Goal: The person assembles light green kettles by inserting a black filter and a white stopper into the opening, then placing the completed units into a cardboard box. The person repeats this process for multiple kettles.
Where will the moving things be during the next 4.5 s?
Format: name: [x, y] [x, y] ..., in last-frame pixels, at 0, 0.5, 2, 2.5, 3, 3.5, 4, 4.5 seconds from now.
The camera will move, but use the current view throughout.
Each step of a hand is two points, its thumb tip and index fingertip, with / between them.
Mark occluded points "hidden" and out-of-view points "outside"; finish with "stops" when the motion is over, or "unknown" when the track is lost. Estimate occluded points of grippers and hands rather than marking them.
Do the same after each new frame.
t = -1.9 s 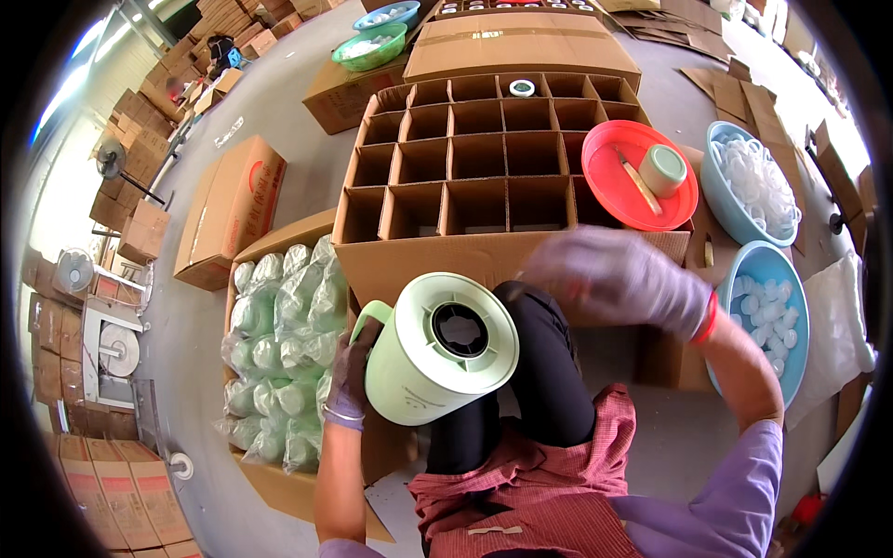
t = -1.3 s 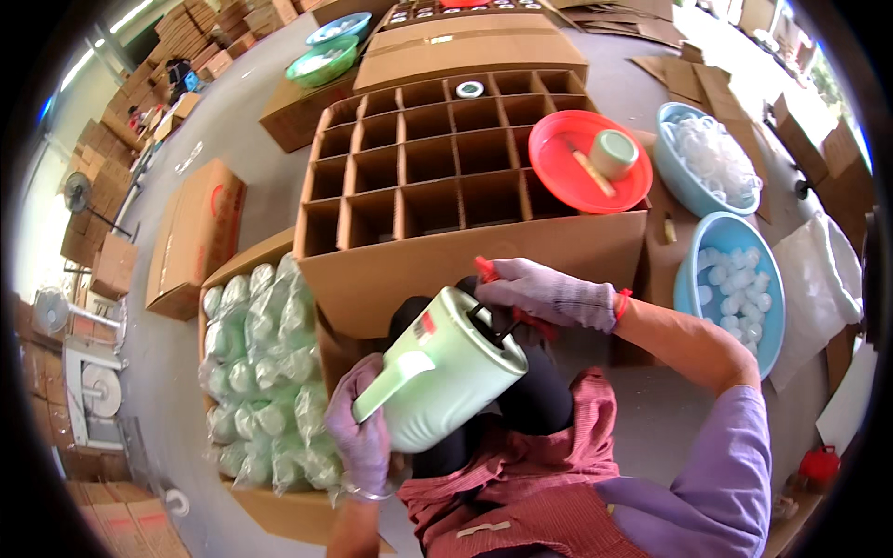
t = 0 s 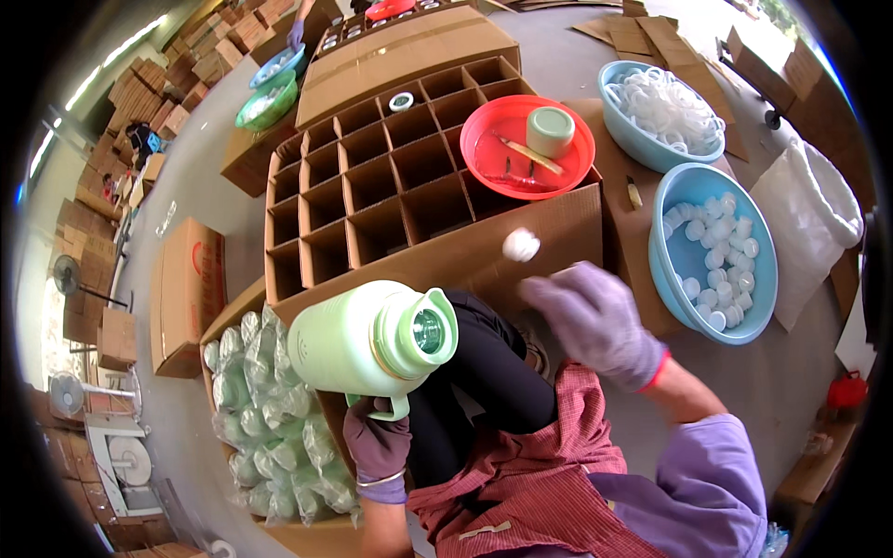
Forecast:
light green kettle: [366, 339] [326, 368] [361, 348] [360, 338] [338, 332] [341, 320] [299, 344] [439, 338]
light green cup lid: [550, 131] [550, 131] [550, 131] [550, 131] [550, 131] [413, 277] [398, 300] hidden
white stopper: [520, 246] hidden [435, 323] [433, 310] [402, 298] hidden hidden hidden
left hand: [362, 397]/[357, 381] [333, 420]/[342, 405] [375, 414]/[374, 401] [377, 406]/[372, 388] [350, 392]/[342, 370] [347, 379]/[352, 364] [319, 397]/[317, 379] [407, 385]/[379, 356]
right hand: [551, 303]/[530, 289] [530, 321]/[535, 314] [421, 340]/[430, 311] [439, 327]/[436, 267] [484, 185]/[498, 143] [441, 320]/[389, 241] [396, 340]/[384, 271] [416, 205]/[398, 242]

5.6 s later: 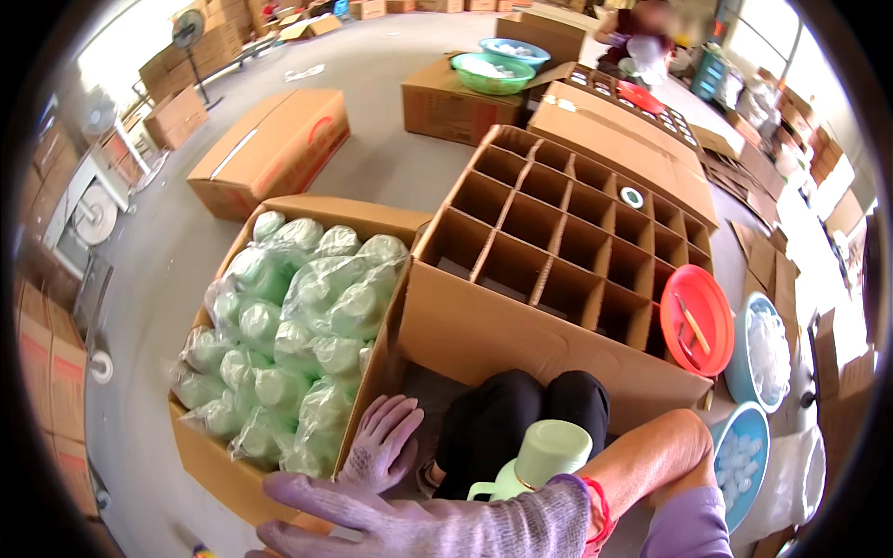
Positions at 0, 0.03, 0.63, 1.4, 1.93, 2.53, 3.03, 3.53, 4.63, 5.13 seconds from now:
light green kettle: [519, 481] [519, 481] [519, 481] [519, 481] [519, 481] [519, 481] [519, 481] [514, 518] [298, 330] [297, 280]
light green cup lid: [554, 451] [554, 451] [554, 451] [554, 451] [554, 451] [554, 451] [554, 451] [526, 471] [213, 359] hidden
clear plastic bag: [258, 268] [258, 268] [271, 264] [238, 178] [329, 200] [383, 240] [520, 399] [531, 473] [282, 343] [291, 266]
left hand: [414, 441]/[422, 413] [411, 434]/[418, 406] [285, 282]/[279, 277] [115, 238]/[142, 200] [378, 268]/[316, 240] [374, 280]/[363, 263] [480, 471]/[493, 456] [440, 522]/[442, 512] [289, 391]/[295, 379] [311, 304]/[303, 311]
right hand: outside outside [484, 311]/[476, 259] [432, 272]/[453, 200] [390, 196]/[395, 193] [458, 292]/[487, 212] [610, 411]/[631, 386] outside/[551, 555] [399, 357]/[388, 342] [432, 286]/[421, 270]

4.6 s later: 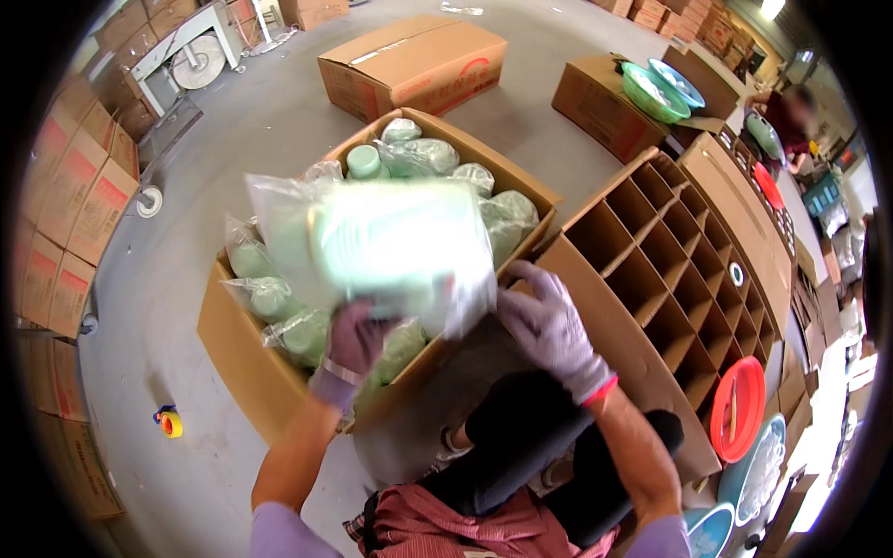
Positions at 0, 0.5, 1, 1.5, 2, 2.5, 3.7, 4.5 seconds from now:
light green kettle: [398, 244] [390, 192] [390, 199] [390, 199] hidden hidden hidden hidden
light green kettle: [371, 174] [371, 174] [371, 174] [357, 175] [508, 179] [583, 517] [794, 501] [667, 449]
light green cup lid: [364, 162] [364, 162] [364, 162] [356, 152] [508, 68] [622, 462] [744, 385] [744, 385]
clear plastic bag: [374, 251] [388, 177] [390, 190] [390, 190] hidden hidden hidden hidden
knife with pale yellow handle: [734, 409] hidden hidden hidden hidden hidden [745, 437] [612, 490]
left hand: [361, 305]/[373, 295] [396, 222]/[384, 225] [327, 165]/[327, 170] [326, 182]/[324, 176] [439, 141]/[457, 126] [576, 413]/[584, 393] [640, 500]/[683, 372] [583, 470]/[623, 455]
right hand: [510, 317]/[507, 299] [544, 259]/[541, 239] [556, 272]/[551, 248] [549, 270]/[545, 246] [581, 205]/[638, 141] [608, 461]/[640, 433] [746, 417]/[757, 401] [594, 500]/[593, 499]

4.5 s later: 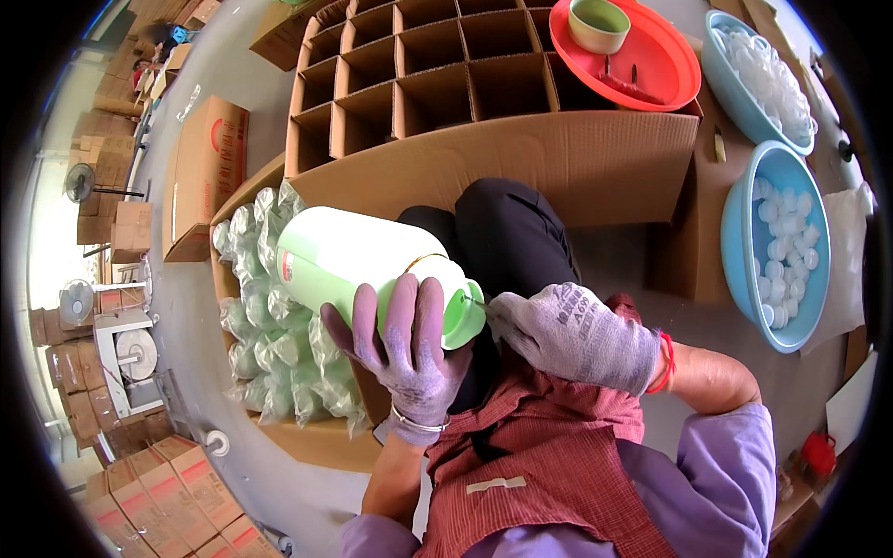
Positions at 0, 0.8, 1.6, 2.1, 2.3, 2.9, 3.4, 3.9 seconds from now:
light green kettle: [370, 268] [381, 275] [327, 264] [315, 237] [330, 237] [308, 231] [453, 315] [457, 359]
knife with pale yellow handle: [491, 310] [498, 388] [623, 185] [431, 445] [451, 426] [610, 152] [647, 50] [647, 50]
left hand: [458, 312]/[426, 282] [452, 329]/[385, 313] [408, 310]/[291, 294] [437, 277]/[312, 289] [433, 278]/[318, 286] [385, 288]/[258, 264] [335, 329]/[387, 274] [382, 324]/[425, 302]
right hand: [500, 329]/[513, 324] [448, 371]/[416, 398] [582, 138]/[578, 150] [383, 384]/[391, 383] [399, 393]/[409, 369] [615, 45]/[626, 36] [470, 346]/[465, 309] [517, 392]/[497, 339]

